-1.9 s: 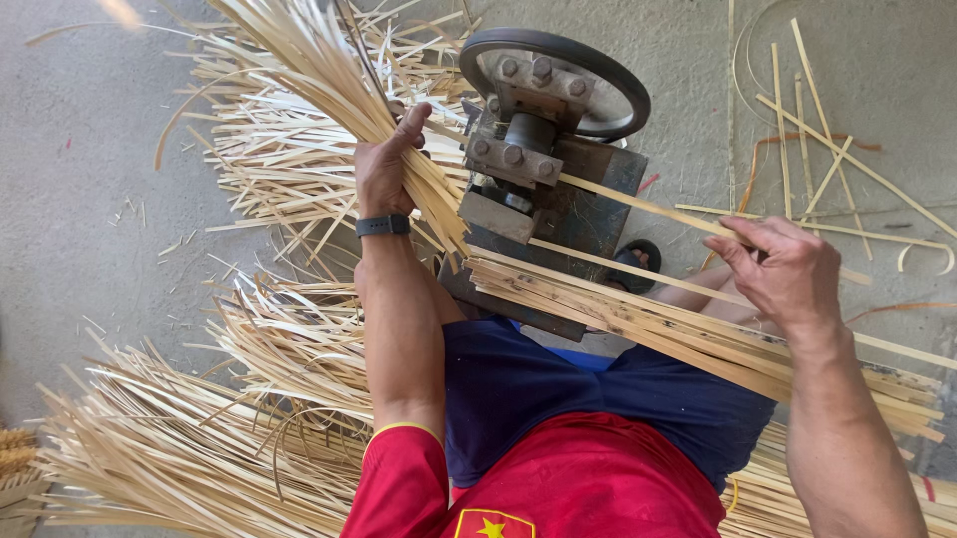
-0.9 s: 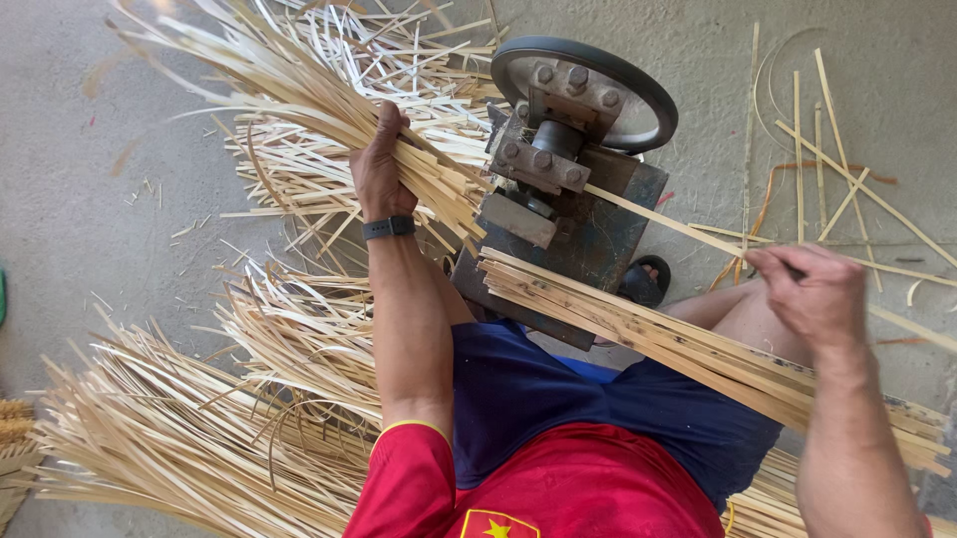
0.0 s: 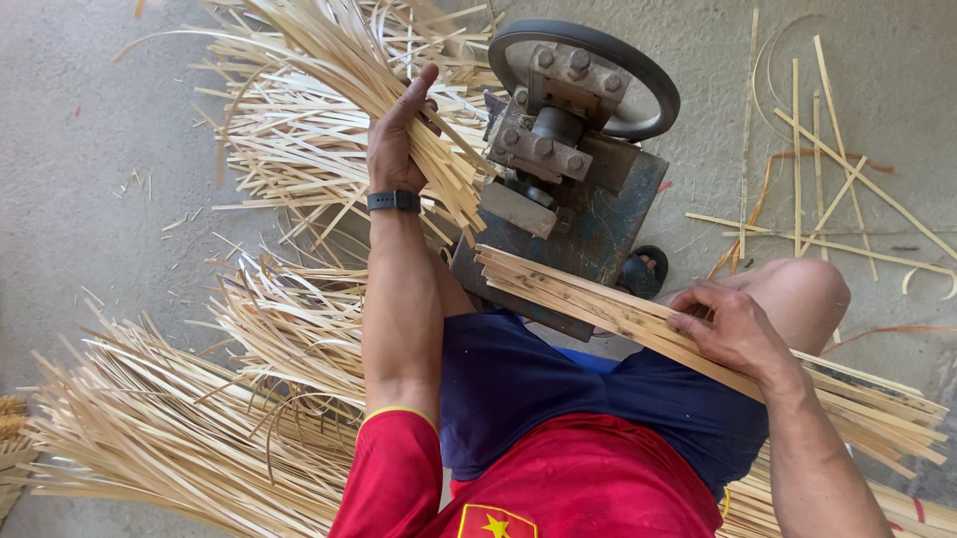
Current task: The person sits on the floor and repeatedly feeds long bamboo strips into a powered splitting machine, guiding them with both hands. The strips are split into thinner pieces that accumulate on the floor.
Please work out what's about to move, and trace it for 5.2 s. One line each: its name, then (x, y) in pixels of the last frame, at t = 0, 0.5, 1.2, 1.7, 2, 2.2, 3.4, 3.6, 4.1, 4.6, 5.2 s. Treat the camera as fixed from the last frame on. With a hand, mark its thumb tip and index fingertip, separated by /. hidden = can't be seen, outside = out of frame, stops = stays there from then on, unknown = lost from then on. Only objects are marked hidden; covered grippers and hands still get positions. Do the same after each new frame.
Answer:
bundle of thin split bamboo strips: (362, 75) (335, 84) (333, 88) (374, 78) (382, 69) (367, 72) (372, 78) (340, 78) (350, 92) (382, 82) (324, 90)
long flat bamboo strip: hidden hidden (810, 262) (689, 218) (399, 85) hidden hidden hidden hidden hidden hidden
long flat bamboo strip: hidden hidden hidden hidden hidden (715, 305) (290, 60) hidden hidden hidden hidden
dark-spotted bamboo strip: hidden hidden hidden hidden hidden hidden (723, 311) (736, 301) (798, 258) (685, 214) hidden
left hand: (422, 84)/(425, 71) (382, 105)/(385, 99) (392, 106)/(390, 94) (450, 98)/(438, 101) (441, 86)/(438, 81) (414, 83)/(422, 85) (428, 96)/(428, 91) (386, 84)/(398, 92) (402, 103)/(402, 99) (442, 95)/(448, 100) (367, 86)/(381, 104)
right hand: (673, 319)/(678, 305) (684, 314)/(685, 305) (815, 261)/(820, 264) (718, 231)/(725, 223) (668, 308)/(668, 294) (693, 297)/(688, 293) (686, 312)/(688, 301) (726, 301)/(722, 287) (807, 255)/(811, 259) (717, 263)/(733, 250) (813, 264)/(824, 261)

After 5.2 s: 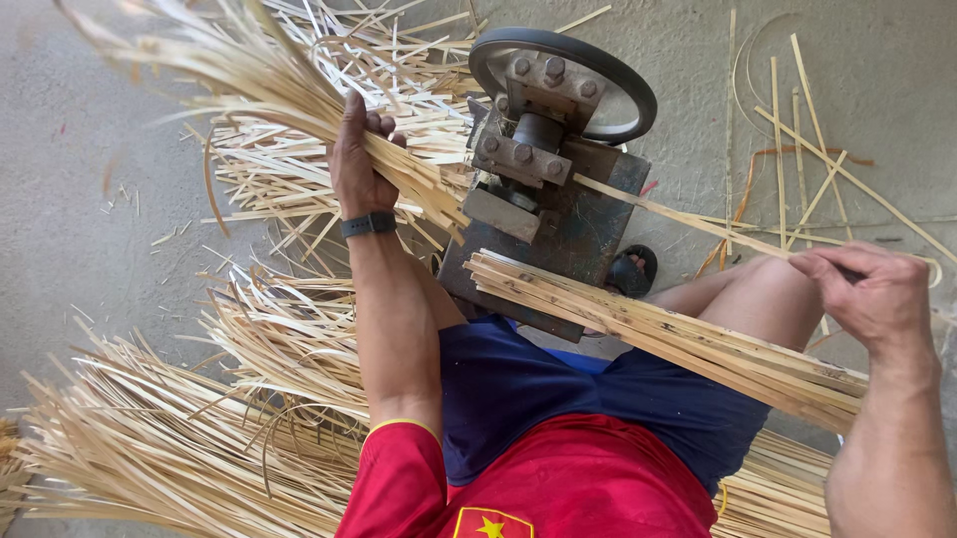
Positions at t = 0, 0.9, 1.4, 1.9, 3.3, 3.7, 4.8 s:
bundle of thin split bamboo strips: (307, 102) (361, 91) (336, 94) (367, 83) (331, 94) (345, 89) (317, 103)
long flat bamboo strip: (778, 253) (302, 67) hidden hidden hidden hidden hidden
long flat bamboo strip: hidden (710, 289) (752, 243) (439, 117) hidden hidden hidden
long flat bamboo strip: hidden hidden hidden hidden (745, 310) (744, 238) hidden
left hand: (350, 97)/(364, 114) (401, 85)/(410, 85) (381, 99)/(382, 100) (419, 90)/(417, 85) (383, 96)/(383, 95) (409, 107)/(395, 97) (369, 101)/(370, 94)
right hand: (796, 257)/(806, 254) (695, 286)/(694, 277) (762, 241)/(771, 243) (679, 288)/(681, 274) (702, 301)/(698, 287) (726, 242)/(735, 228) (698, 299)/(689, 287)

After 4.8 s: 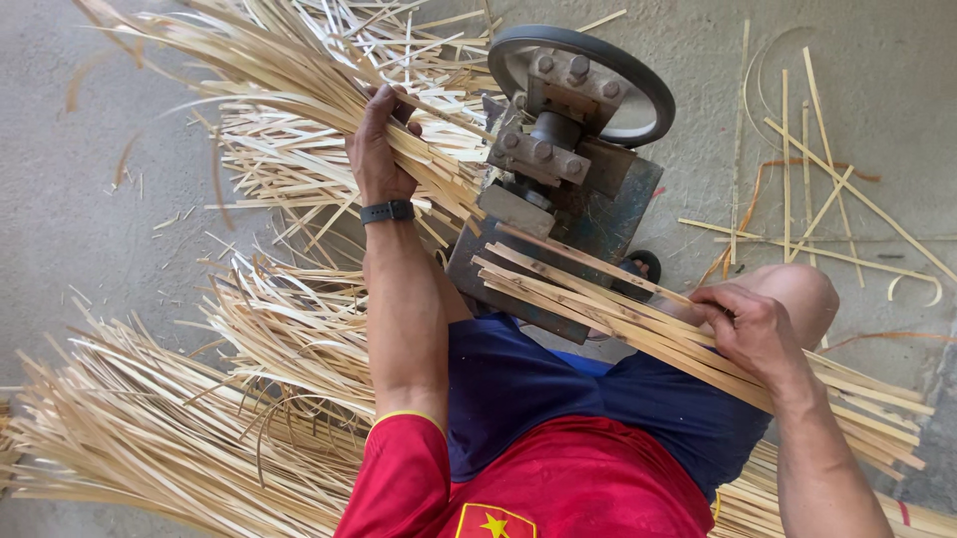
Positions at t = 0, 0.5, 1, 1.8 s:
bundle of thin split bamboo strips: (332, 93) (323, 93) (370, 83) (312, 89)
long flat bamboo strip: (706, 308) (782, 276) (639, 204) hidden
left hand: (385, 93)/(385, 86) (370, 87)/(386, 93) (438, 100)/(425, 102) (361, 83)/(374, 98)
right hand: (704, 305)/(696, 292) (783, 277)/(782, 278) (714, 232)/(721, 232) (810, 264)/(815, 265)

